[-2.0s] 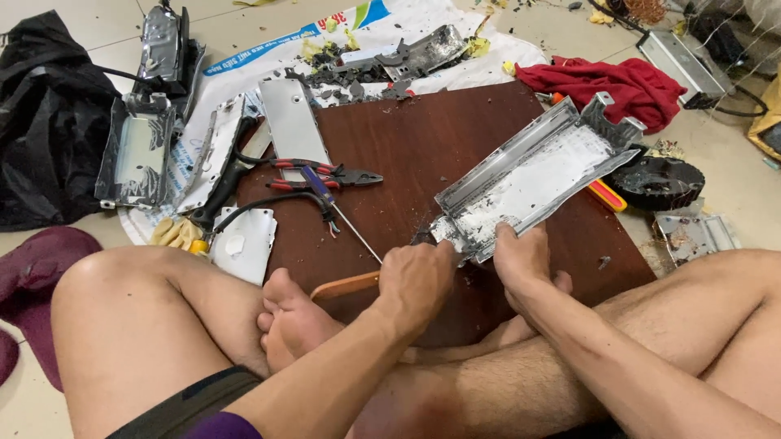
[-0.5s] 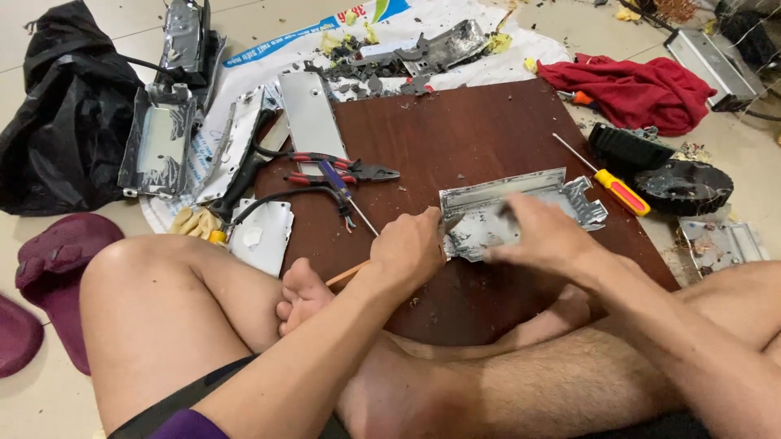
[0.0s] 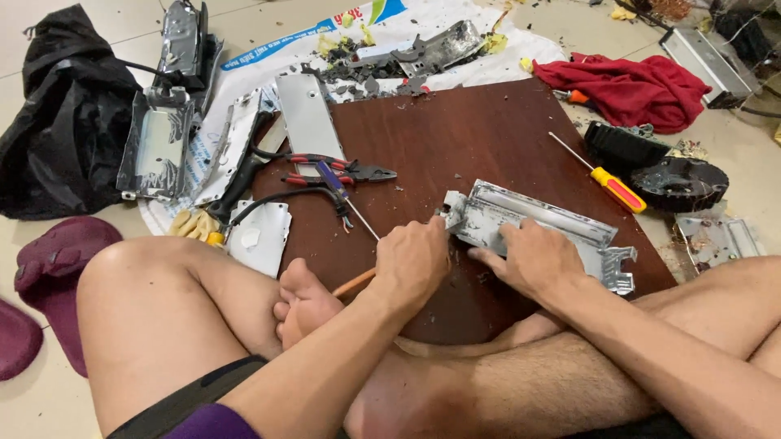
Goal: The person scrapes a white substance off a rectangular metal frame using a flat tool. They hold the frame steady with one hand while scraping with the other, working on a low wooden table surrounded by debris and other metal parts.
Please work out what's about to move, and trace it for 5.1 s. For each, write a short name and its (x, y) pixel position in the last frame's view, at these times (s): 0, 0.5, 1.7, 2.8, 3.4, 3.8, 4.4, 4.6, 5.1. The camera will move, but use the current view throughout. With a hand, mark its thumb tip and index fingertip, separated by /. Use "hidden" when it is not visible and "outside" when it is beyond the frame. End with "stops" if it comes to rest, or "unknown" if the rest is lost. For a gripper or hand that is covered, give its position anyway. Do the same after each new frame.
rectangular silver metal frame: (541, 237) (547, 233) (548, 237) (541, 237) (540, 248) (530, 246) (533, 243) (531, 246) (529, 252)
flat scraper with orange-brown handle: (360, 282) hidden hidden (329, 221) (378, 194) (369, 177) (379, 179) (374, 188) (349, 200)
left hand: (436, 241)/(430, 243) (438, 239)/(436, 241) (443, 239)/(433, 241) (423, 235)/(425, 234) (440, 235)/(432, 244) (422, 215)/(420, 224) (428, 226)/(423, 233) (430, 232)/(424, 239) (415, 234)/(417, 240)
right hand: (476, 250)/(506, 241) (474, 242)/(509, 227) (481, 253)/(508, 231) (487, 267)/(477, 239) (466, 292)/(463, 271) (465, 294)/(457, 271) (461, 288)/(460, 267) (467, 257)/(469, 258) (486, 269)/(471, 289)

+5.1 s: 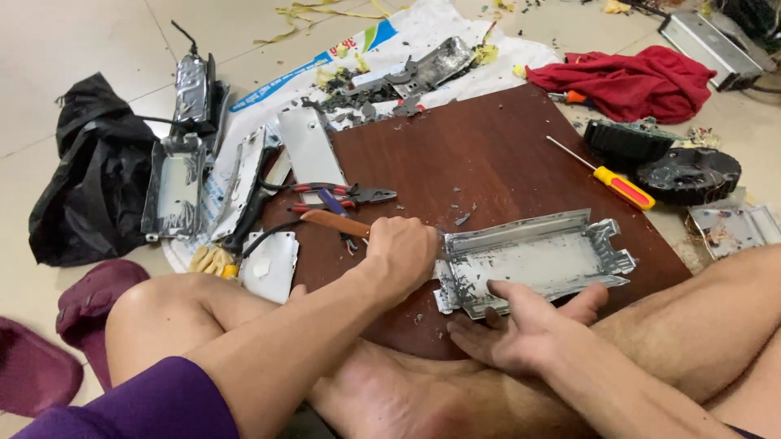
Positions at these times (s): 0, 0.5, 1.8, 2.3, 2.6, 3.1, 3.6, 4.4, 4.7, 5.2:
rectangular silver metal frame: (531, 261) (525, 233) (558, 148) (546, 179) (547, 179) (547, 178) (546, 179) (554, 190) (548, 182) (546, 182)
flat scraper with orange-brown handle: (349, 226) (333, 245) (336, 256) (358, 274) (361, 280) (365, 269) (361, 266) (356, 258) (361, 256) (368, 256)
left hand: (415, 252)/(419, 258) (419, 253)/(418, 249) (420, 250)/(422, 250) (429, 252)/(431, 256) (432, 257)/(434, 262) (439, 264)/(442, 274) (436, 258)/(433, 269) (426, 245)/(424, 257) (432, 247)/(429, 254) (441, 258)/(439, 266)
right hand: (489, 282)/(476, 303) (494, 252)/(505, 261) (542, 187)/(561, 194) (524, 226)/(543, 223) (528, 228)/(546, 220) (528, 230)/(545, 224) (527, 228)/(545, 221) (533, 234)/(556, 230) (524, 230)/(549, 225) (524, 231)/(546, 229)

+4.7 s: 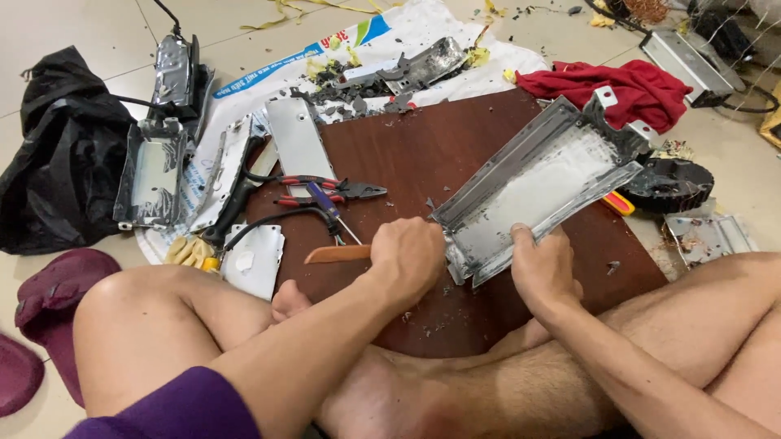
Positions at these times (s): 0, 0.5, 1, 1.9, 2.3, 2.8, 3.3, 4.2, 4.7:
flat scraper with orange-brown handle: (351, 252) (359, 253) (346, 252) (341, 257) (339, 266) (350, 281) (346, 288) (346, 284) (345, 274)

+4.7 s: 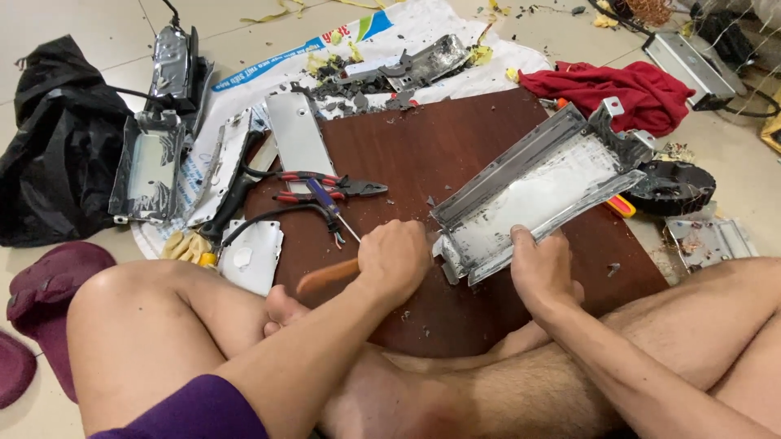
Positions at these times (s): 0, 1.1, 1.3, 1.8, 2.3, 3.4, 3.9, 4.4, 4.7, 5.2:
rectangular silver metal frame: (542, 190) (539, 187) (539, 187) (538, 188) (541, 188) (535, 183) stops
flat scraper with orange-brown handle: (342, 270) (337, 231) (331, 221) (329, 238) (332, 246) (338, 254) (333, 248) (334, 249) (327, 252) (333, 258)
left hand: (413, 241)/(410, 247) (407, 237)/(408, 238) (401, 227)/(403, 230) (419, 234)/(406, 235) (428, 236)/(413, 243) (420, 240)/(412, 250) (407, 243)/(400, 252) (414, 244)/(409, 251) (413, 237)/(402, 245) (423, 250)/(413, 255)
right hand: (516, 236)/(538, 232) (517, 234)/(536, 231) (520, 234)/(537, 234) (514, 235)/(532, 234) (515, 235)/(535, 233) (511, 233)/(528, 231) (505, 237)/(519, 236) (511, 236)/(526, 234) stops

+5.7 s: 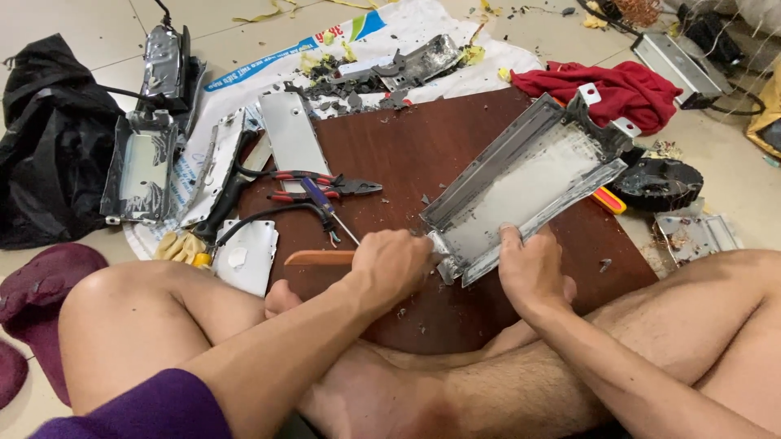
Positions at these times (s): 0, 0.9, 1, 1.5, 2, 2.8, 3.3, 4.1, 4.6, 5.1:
rectangular silver metal frame: (530, 183) (512, 177) (512, 175) (533, 182) (536, 193) (537, 203) (532, 200) (529, 194) (529, 188) (531, 184)
flat scraper with orange-brown handle: (334, 257) (337, 263) (327, 259) (330, 255) (327, 264) (332, 262) (325, 261) (339, 280) (340, 277) (341, 270)
left hand: (428, 256)/(416, 258) (412, 250)/(406, 256) (402, 242)/(396, 247) (406, 239)/(401, 251) (419, 237)/(405, 242) (430, 248)/(416, 250) (414, 237)/(402, 241) (423, 274)/(419, 276) (425, 270)/(417, 276) (424, 267)/(421, 274)
right hand: (507, 232)/(523, 231) (496, 227)/(505, 234) (496, 228)/(504, 232) (510, 236)/(521, 233) (510, 236)/(530, 235) (507, 237)/(535, 244) (503, 235)/(535, 239) (503, 238)/(525, 237) (505, 234)/(525, 233) (508, 232)/(523, 229)

